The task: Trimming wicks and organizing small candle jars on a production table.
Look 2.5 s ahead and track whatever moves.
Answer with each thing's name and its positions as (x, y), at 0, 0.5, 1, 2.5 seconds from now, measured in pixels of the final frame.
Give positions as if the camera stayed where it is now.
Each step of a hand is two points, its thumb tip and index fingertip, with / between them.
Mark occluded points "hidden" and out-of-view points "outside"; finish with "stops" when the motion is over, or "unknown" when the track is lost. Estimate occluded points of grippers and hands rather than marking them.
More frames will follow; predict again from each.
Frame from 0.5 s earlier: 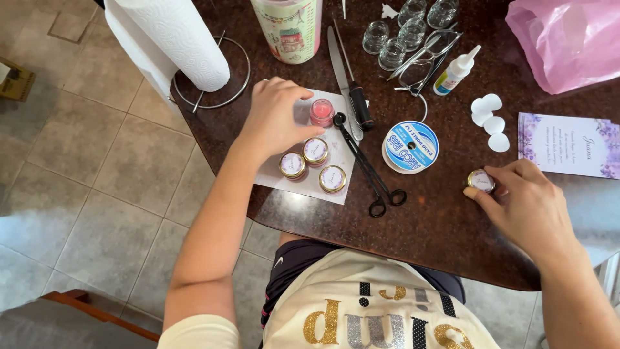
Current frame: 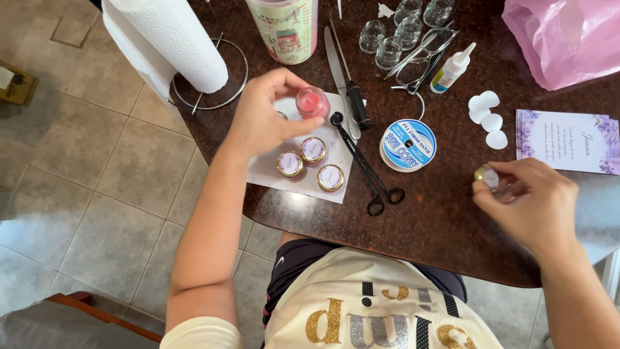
small glass jar with pink candle: (311, 103) (390, 181) (407, 220) (257, 177)
gold jar lid with lilac label: (486, 178) (467, 185) (424, 216) (258, 173)
left hand: (322, 122)/(309, 98) (386, 211)/(387, 161) (391, 227)/(411, 190) (281, 183)/(261, 161)
right hand: (484, 180)/(489, 165) (470, 208)/(462, 156) (464, 228)/(405, 214) (366, 190)/(360, 161)

